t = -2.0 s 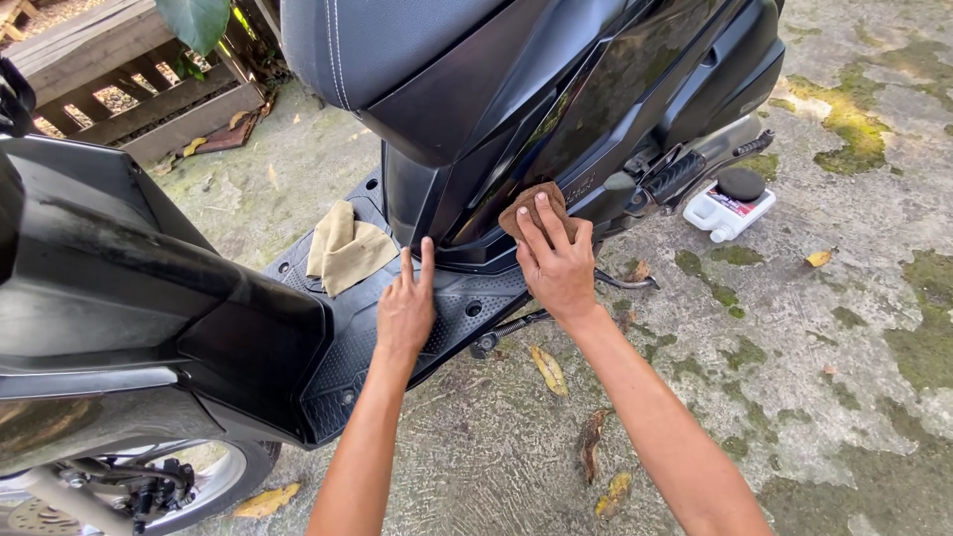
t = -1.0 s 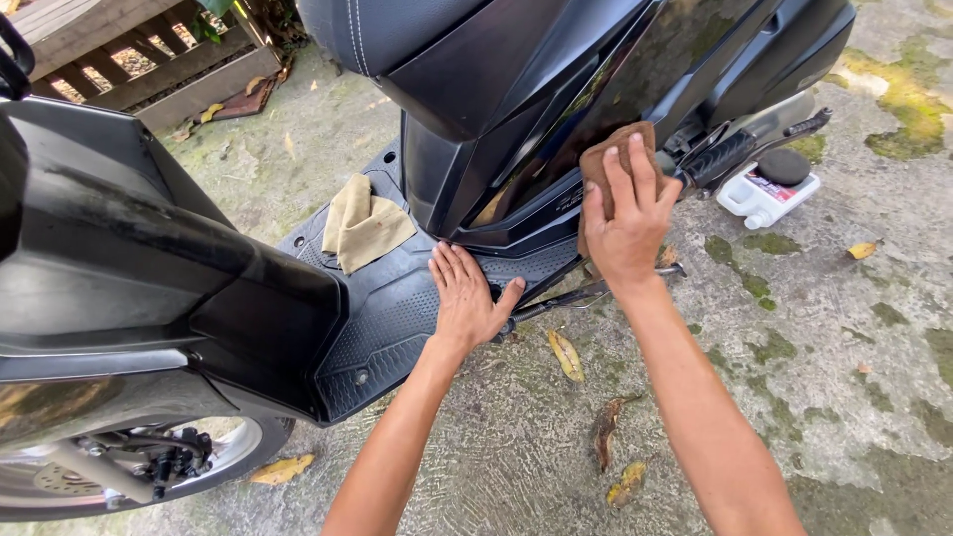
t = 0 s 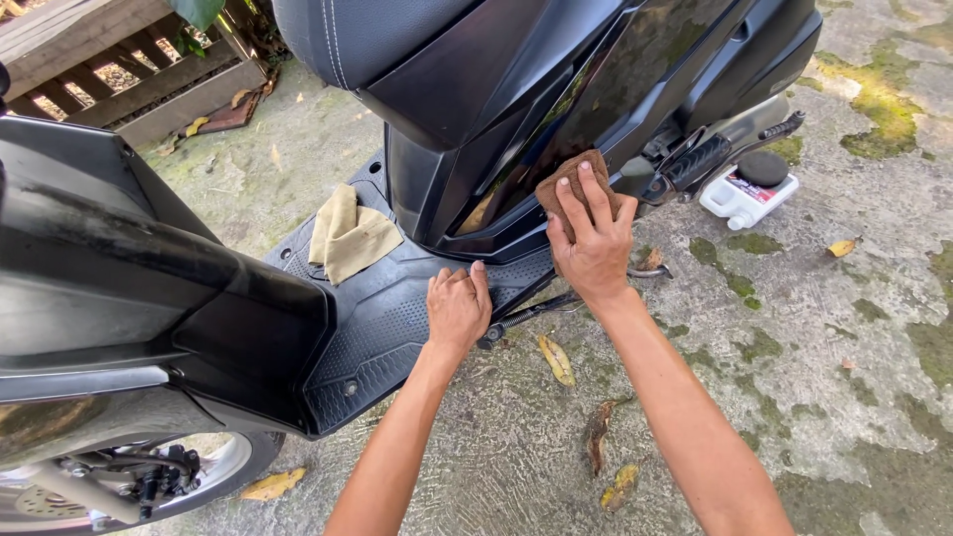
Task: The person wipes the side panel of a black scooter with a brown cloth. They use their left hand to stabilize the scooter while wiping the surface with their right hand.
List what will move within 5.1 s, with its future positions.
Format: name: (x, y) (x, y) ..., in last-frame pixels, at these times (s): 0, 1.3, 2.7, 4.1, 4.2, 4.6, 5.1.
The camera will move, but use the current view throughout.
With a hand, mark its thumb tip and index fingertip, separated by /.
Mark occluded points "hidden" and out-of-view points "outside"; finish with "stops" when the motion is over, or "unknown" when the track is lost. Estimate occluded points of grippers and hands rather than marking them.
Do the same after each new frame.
brown cloth: (573, 191) (598, 178) (593, 180) (498, 208) (515, 181) (534, 158) (536, 253)
left hand: (480, 266)/(479, 294) (508, 283)/(439, 242) (423, 284)/(410, 247) (520, 309)/(470, 256) (516, 305)/(471, 257) (528, 298)/(451, 253) (490, 342)/(444, 285)
right hand: (552, 208)/(555, 180) (573, 189)/(586, 157) (569, 195)/(574, 165) (503, 236)/(482, 209) (512, 207)/(492, 182) (531, 171)/(519, 153) (543, 275)/(518, 256)

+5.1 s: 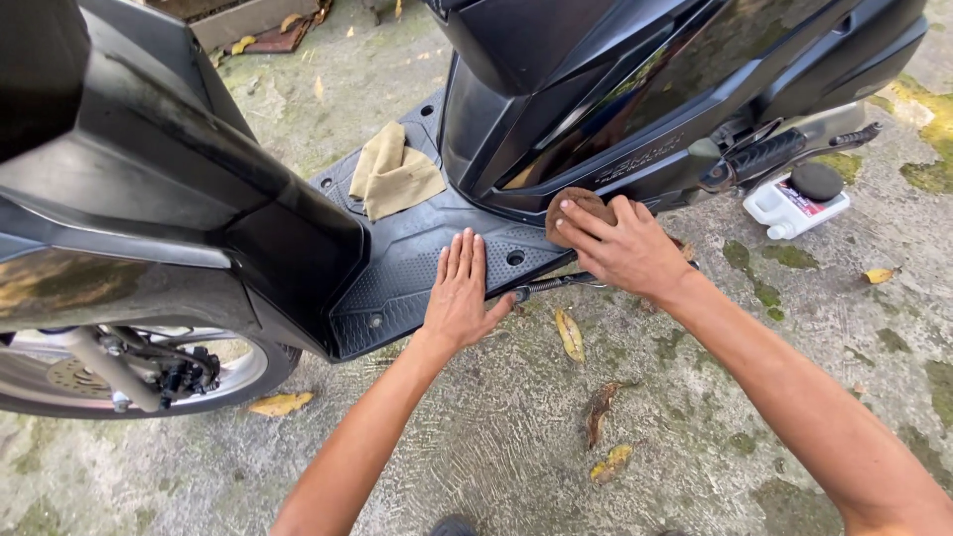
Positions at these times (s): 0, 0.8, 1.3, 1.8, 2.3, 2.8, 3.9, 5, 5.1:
brown cloth: (576, 217) (514, 245) (426, 238) (368, 259) (356, 266) (387, 274) (399, 282) (544, 272) (549, 265)
left hand: (513, 300)/(477, 239) (480, 321)/(450, 262) (419, 354)/(380, 301) (417, 366)/(375, 310) (423, 365)/(376, 311) (427, 373)/(382, 313) (413, 355)/(359, 310) (517, 246)/(524, 225) (512, 243)/(521, 214)
right hand: (579, 240)/(558, 217) (506, 272)/(496, 247) (415, 256)/(417, 238) (353, 258)/(336, 230) (336, 247)/(322, 214) (365, 254)/(356, 229) (374, 313)/(366, 283) (541, 268)/(545, 206) (540, 275)/(543, 226)

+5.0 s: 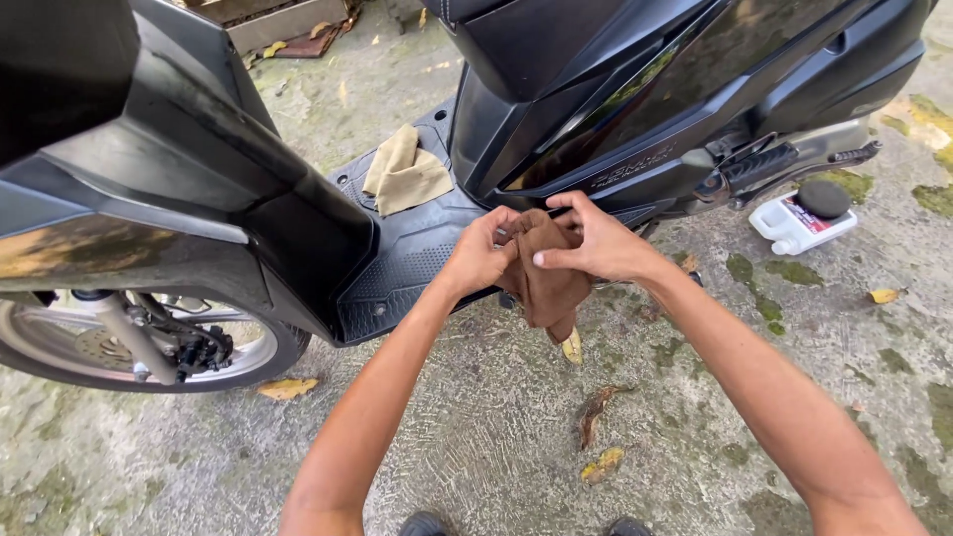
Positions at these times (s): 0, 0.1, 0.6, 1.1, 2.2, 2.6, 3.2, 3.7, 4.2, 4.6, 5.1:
brown cloth: (543, 271) (549, 265) (569, 235) (556, 241) (594, 180) (743, 38) (752, 35) (750, 41) (746, 37) (717, 79) (720, 85)
left hand: (519, 245)/(527, 225) (514, 242)/(524, 214) (547, 243)/(549, 220) (536, 235)/(544, 216) (511, 238)/(474, 196) (511, 236)/(481, 201) (511, 238)/(487, 198) (547, 243)/(498, 187) (561, 219)/(494, 171) (566, 218)/(505, 161) (567, 219)/(507, 161)
right hand: (538, 266)/(548, 207) (538, 273)/(545, 226) (564, 212)/(561, 144) (553, 236)/(565, 201) (565, 197)/(537, 165) (623, 83)/(648, 29) (680, 61)/(727, 8) (710, 59)/(745, 13) (712, 61)/outside (678, 99)/(705, 57) (681, 104)/(711, 59)

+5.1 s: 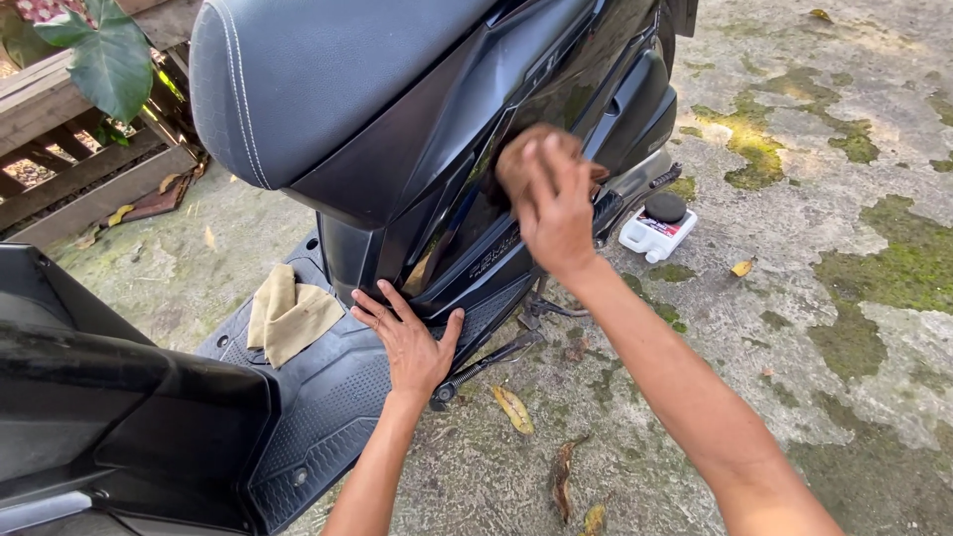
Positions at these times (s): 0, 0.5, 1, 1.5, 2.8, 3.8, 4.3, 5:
brown cloth: (539, 164) (507, 212) (495, 231) (509, 195) (476, 256) (488, 190) (481, 204) (473, 216)
right hand: (515, 186)/(522, 147) (492, 227)/(487, 197) (468, 238)/(477, 206) (482, 212)/(490, 178) (471, 273)/(447, 259) (467, 220)/(452, 195) (476, 227)/(447, 205) (464, 240)/(436, 219)

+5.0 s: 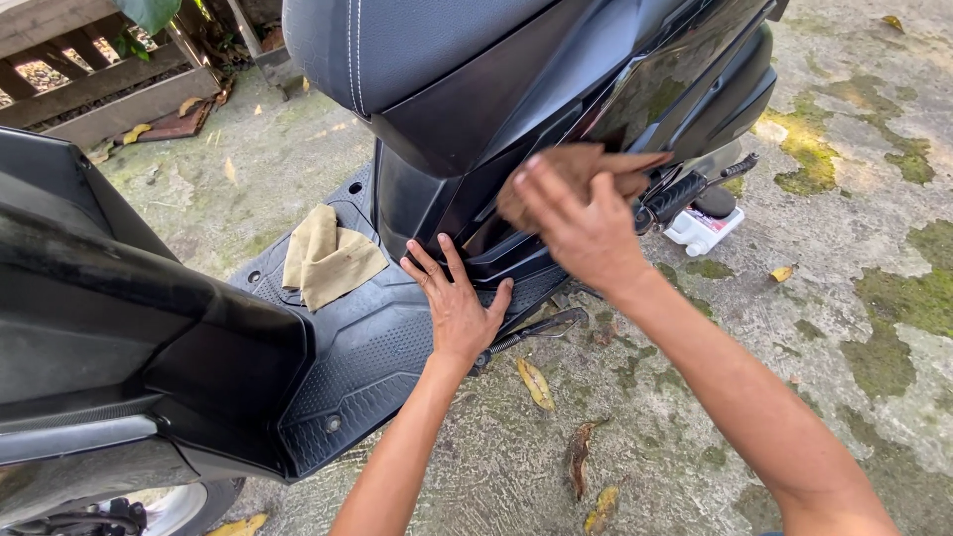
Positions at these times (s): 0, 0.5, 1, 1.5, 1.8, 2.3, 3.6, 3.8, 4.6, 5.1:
brown cloth: (566, 182) (533, 228) (516, 248) (547, 209) (577, 193) (579, 185) (632, 121) (603, 175) (637, 143) (623, 161)
right hand: (549, 207)/(525, 179) (533, 245)/(488, 221) (512, 268)/(470, 248) (538, 232)/(508, 210) (559, 217)/(531, 194) (566, 206)/(538, 183) (597, 148)/(602, 104) (585, 192)/(579, 164) (608, 164)/(617, 125) (600, 178)/(600, 141)

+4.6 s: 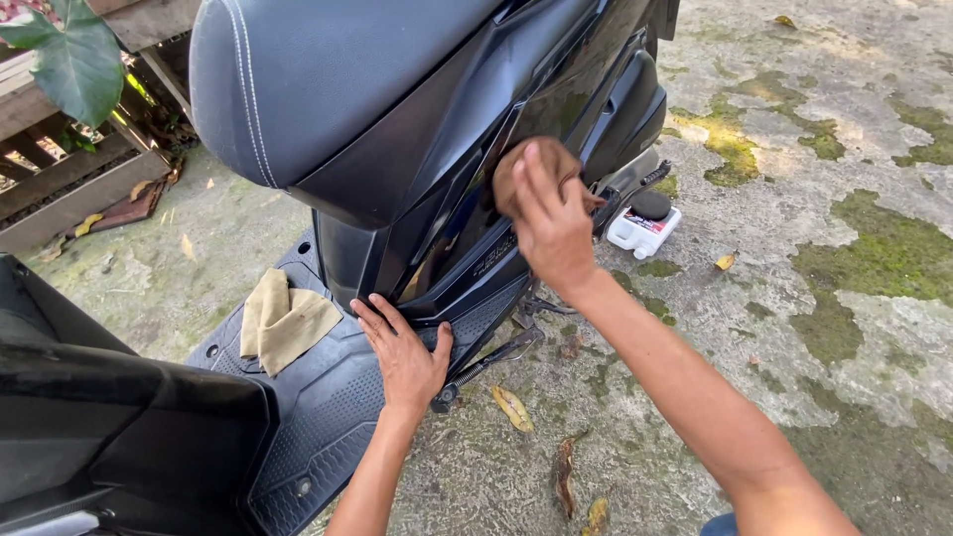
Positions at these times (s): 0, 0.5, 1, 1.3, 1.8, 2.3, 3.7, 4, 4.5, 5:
brown cloth: (536, 176) (528, 193) (527, 200) (550, 150) (539, 148) (536, 139) (521, 209) (520, 223) stops
right hand: (517, 197)/(514, 163) (512, 210)/(504, 179) (518, 211)/(505, 181) (529, 178)/(523, 139) (522, 174)/(514, 136) (520, 168)/(510, 126) (509, 231)/(494, 212) (508, 242)/(489, 225) (517, 240)/(494, 224) (515, 246)/(491, 232)

